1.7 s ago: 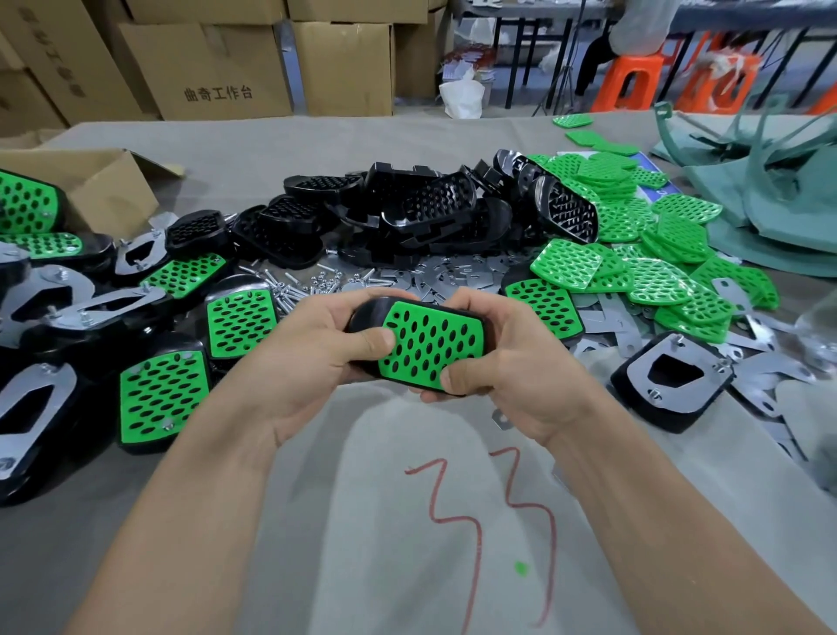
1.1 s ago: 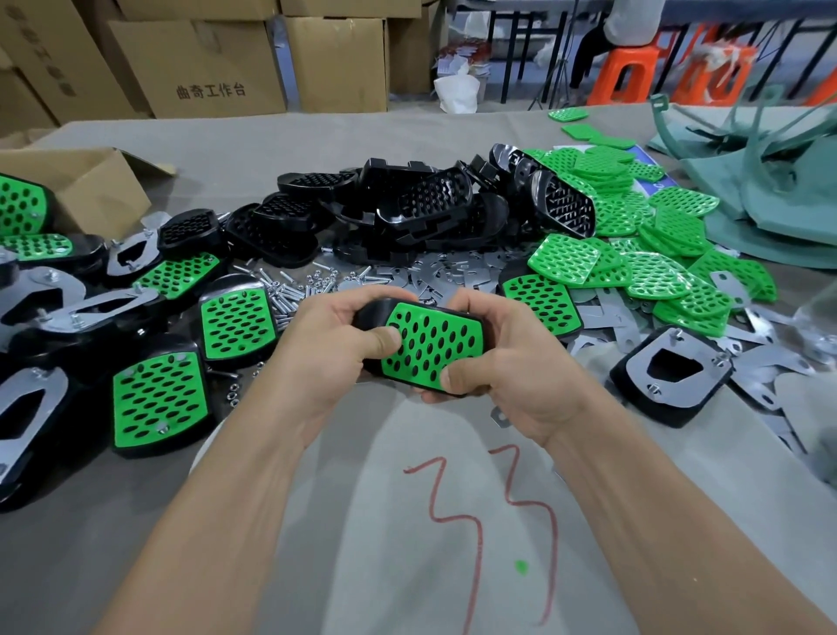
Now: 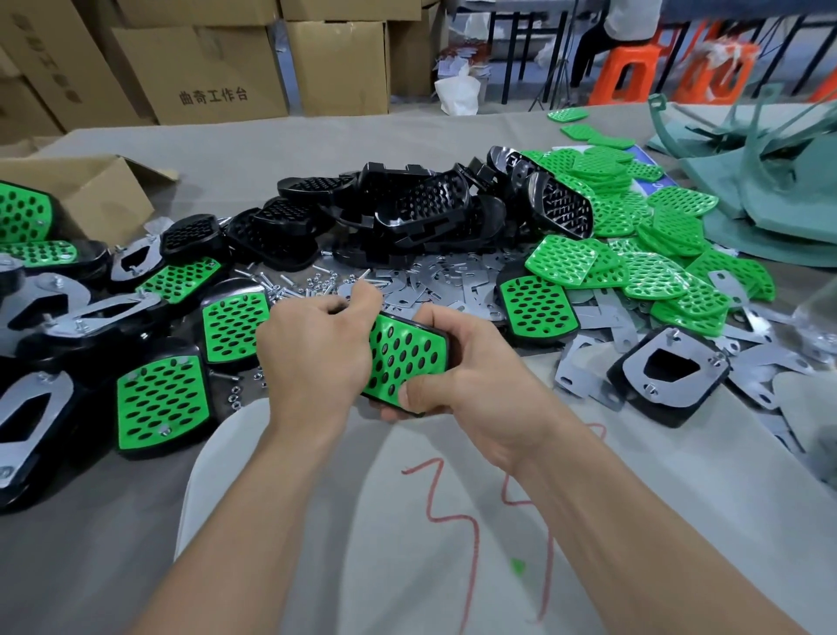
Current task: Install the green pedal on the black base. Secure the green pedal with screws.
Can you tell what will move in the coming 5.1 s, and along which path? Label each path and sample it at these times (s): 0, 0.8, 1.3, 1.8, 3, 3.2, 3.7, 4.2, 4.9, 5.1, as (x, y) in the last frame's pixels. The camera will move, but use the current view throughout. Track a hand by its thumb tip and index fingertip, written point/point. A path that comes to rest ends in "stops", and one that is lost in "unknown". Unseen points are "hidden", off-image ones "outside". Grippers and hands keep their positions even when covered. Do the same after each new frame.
black pedal base with green perforated plate: (395, 359) (365, 300) (281, 303) (231, 312) (360, 326) (364, 331) (364, 336) (382, 332) (278, 296) (268, 294)
left hand: (357, 285)/(356, 329) (344, 290)/(364, 279) (265, 265)/(288, 254) (224, 269)/(223, 273) (319, 291)/(350, 288) (329, 289)/(362, 295) (347, 287)/(369, 284) (369, 299)/(386, 281) (244, 281)/(249, 259) (236, 280)/(242, 260)
right hand: (399, 407)/(402, 361) (408, 313)/(407, 297) (402, 345)/(374, 337) (323, 350)/(301, 356) (375, 297)/(363, 290) (373, 304)/(359, 298) (366, 311)/(348, 304) (361, 302)/(415, 295) (349, 349)/(330, 339) (375, 321)/(357, 314)

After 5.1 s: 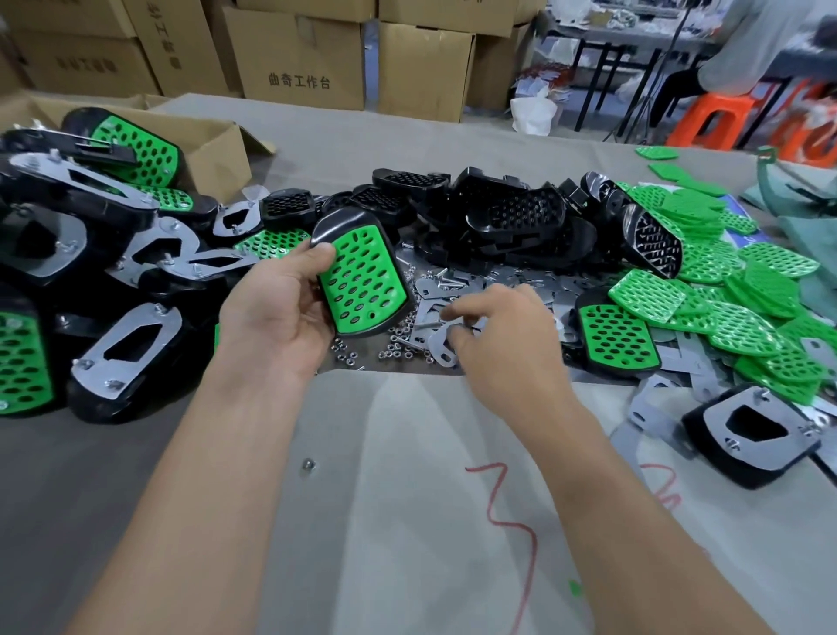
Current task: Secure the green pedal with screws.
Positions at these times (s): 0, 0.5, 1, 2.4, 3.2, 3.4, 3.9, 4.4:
black pedal base with green perforated plate: (358, 274) (377, 291) (413, 313) (443, 318) (458, 296) (460, 302) (468, 301) (452, 315)
small silver screw: hidden hidden (480, 298) (471, 298) (485, 298) (483, 295) (477, 290) (470, 284)
left hand: (337, 254)/(340, 238) (357, 272)/(370, 246) (404, 289)/(410, 257) (445, 307)/(465, 260) (459, 303)/(476, 254) (454, 311)/(484, 265) (458, 310)/(490, 258) (441, 304)/(455, 261)
right hand: (453, 319)/(437, 309) (449, 311)/(444, 316) (490, 313)/(463, 292) (474, 300)/(483, 311) (497, 306)/(490, 318) (491, 312)/(486, 319) (487, 319)/(493, 311) (477, 295)/(470, 281)

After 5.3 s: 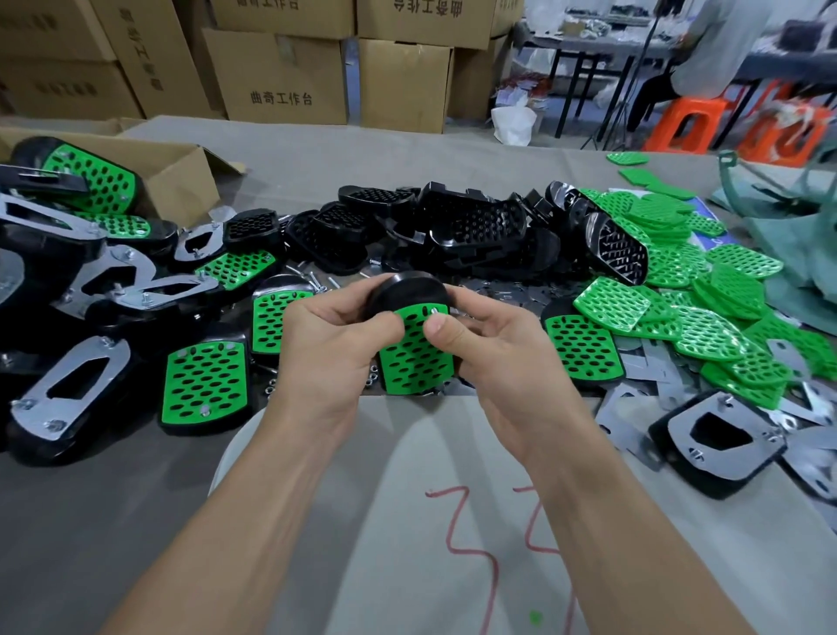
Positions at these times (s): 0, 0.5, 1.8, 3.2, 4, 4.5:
black pedal base with green perforated plate: (412, 336) (410, 339) (418, 345) (325, 277) (421, 314) (401, 315)
left hand: (401, 327)/(419, 280) (414, 313)/(425, 285) (427, 313)/(421, 302) (291, 267)/(298, 271) (397, 325)/(420, 273) (411, 286)/(422, 283)
right hand: (424, 325)/(413, 294) (407, 338)/(408, 303) (449, 348)/(421, 294) (401, 331)/(390, 324) (452, 310)/(441, 307) (427, 324)/(412, 304)

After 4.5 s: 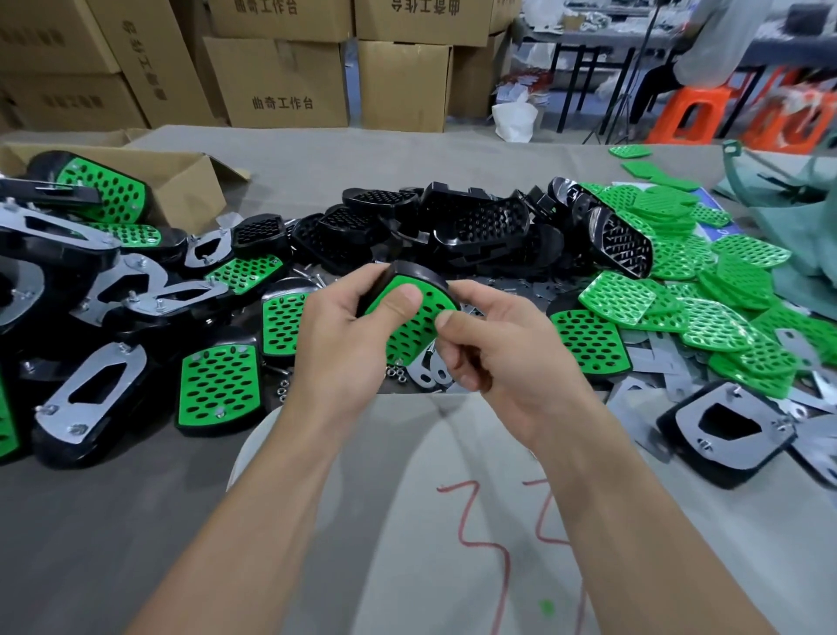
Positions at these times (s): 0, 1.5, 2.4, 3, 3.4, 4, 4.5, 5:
black pedal base with green perforated plate: (407, 316) (412, 350) (414, 349) (424, 346) (461, 309) (439, 314) (462, 306) (454, 312)
left hand: (416, 286)/(427, 283) (414, 310)/(425, 307) (422, 309)/(431, 306) (429, 315)/(444, 302) (447, 328)/(453, 306) (426, 341)/(430, 304) (468, 335)/(448, 278) (457, 336)/(443, 281)
right hand: (433, 323)/(417, 304) (455, 304)/(433, 301) (442, 318)/(430, 305) (441, 304)/(450, 275) (494, 281)/(483, 292) (478, 295)/(467, 281) (497, 291)/(487, 280) (490, 297)/(484, 289)

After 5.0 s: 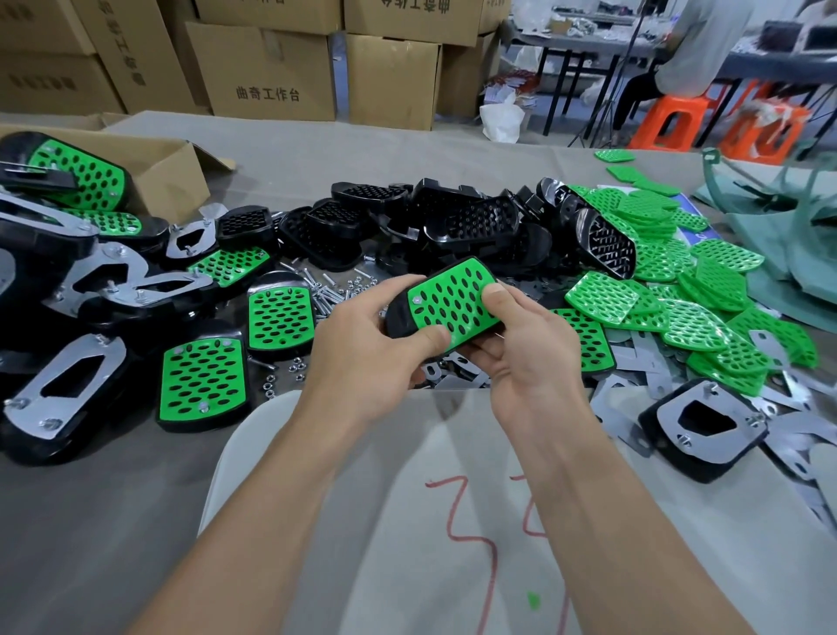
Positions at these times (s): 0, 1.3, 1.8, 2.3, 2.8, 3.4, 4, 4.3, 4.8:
black pedal base with green perforated plate: (445, 308) (438, 293) (386, 308) (382, 313) (404, 324) (411, 334) (414, 327) (388, 323) (363, 316)
left hand: (447, 331)/(434, 276) (418, 288)/(386, 255) (384, 315)/(393, 299) (376, 323)/(381, 302) (393, 335)/(405, 300) (408, 340)/(433, 316) (416, 321)/(436, 309) (395, 312)/(406, 304) (367, 302)/(381, 294)
right hand: (480, 293)/(474, 285) (472, 287)/(475, 260) (438, 339)/(400, 310) (420, 353)/(439, 299) (424, 318)/(404, 295) (428, 333)/(406, 304) (486, 266)/(466, 287) (450, 342)/(448, 310) (431, 363)/(436, 310)

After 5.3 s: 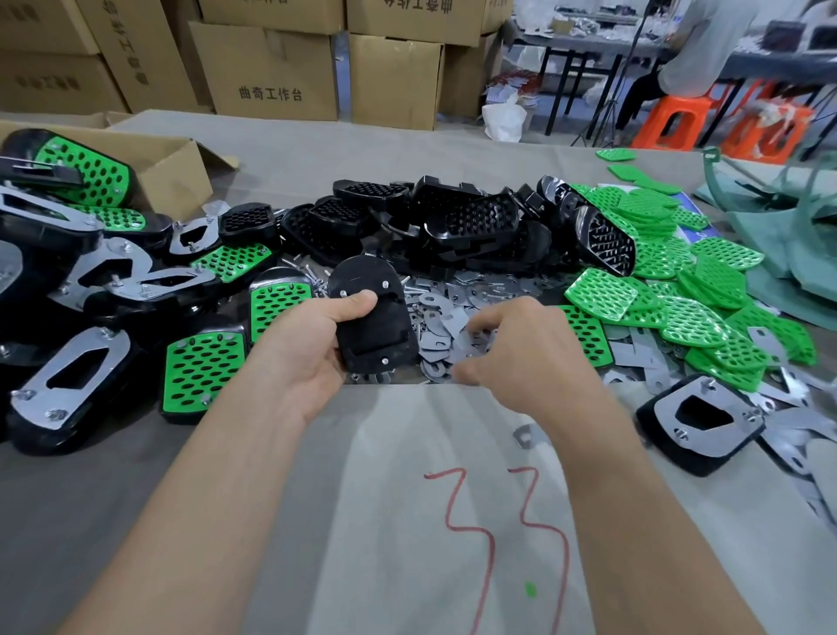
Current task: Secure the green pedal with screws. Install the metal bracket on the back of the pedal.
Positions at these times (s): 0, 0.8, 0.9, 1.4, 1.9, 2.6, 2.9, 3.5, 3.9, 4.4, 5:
black pedal base with green perforated plate: (371, 314) (371, 317) (373, 317) (372, 318) (431, 338) (418, 326) (409, 323) (417, 334) (412, 328) (432, 329) (439, 335)
flat curved metal bracket: (460, 343) (465, 313) (464, 306) (465, 353) hidden hidden hidden hidden hidden hidden hidden
flat curved metal bracket: hidden hidden hidden hidden hidden (558, 348) (526, 295) (520, 253) (485, 339) (467, 349) (461, 351)
black pedal base with green perforated plate: (586, 336) (586, 336) (586, 336) (586, 336) (586, 336) (535, 317) (513, 300) (504, 328) (504, 328) hidden hidden
left hand: (376, 302)/(390, 295) (377, 304)/(391, 295) (377, 305)/(390, 296) (378, 302)/(391, 293) (439, 321)/(455, 322) (419, 309)/(441, 306) (413, 305)/(433, 300) (425, 322)/(445, 318) (422, 319)/(436, 310) (453, 323)/(463, 305) (444, 341)/(463, 315)
right hand: (453, 373)/(466, 346) (489, 285)/(499, 282) (498, 282)/(512, 279) (530, 290)/(526, 252) (637, 363)/(624, 340) (591, 346)/(541, 298) (562, 298)/(531, 283) (525, 294)/(531, 276) (484, 317)/(482, 264) (455, 320)/(462, 290) (454, 318)/(478, 310)

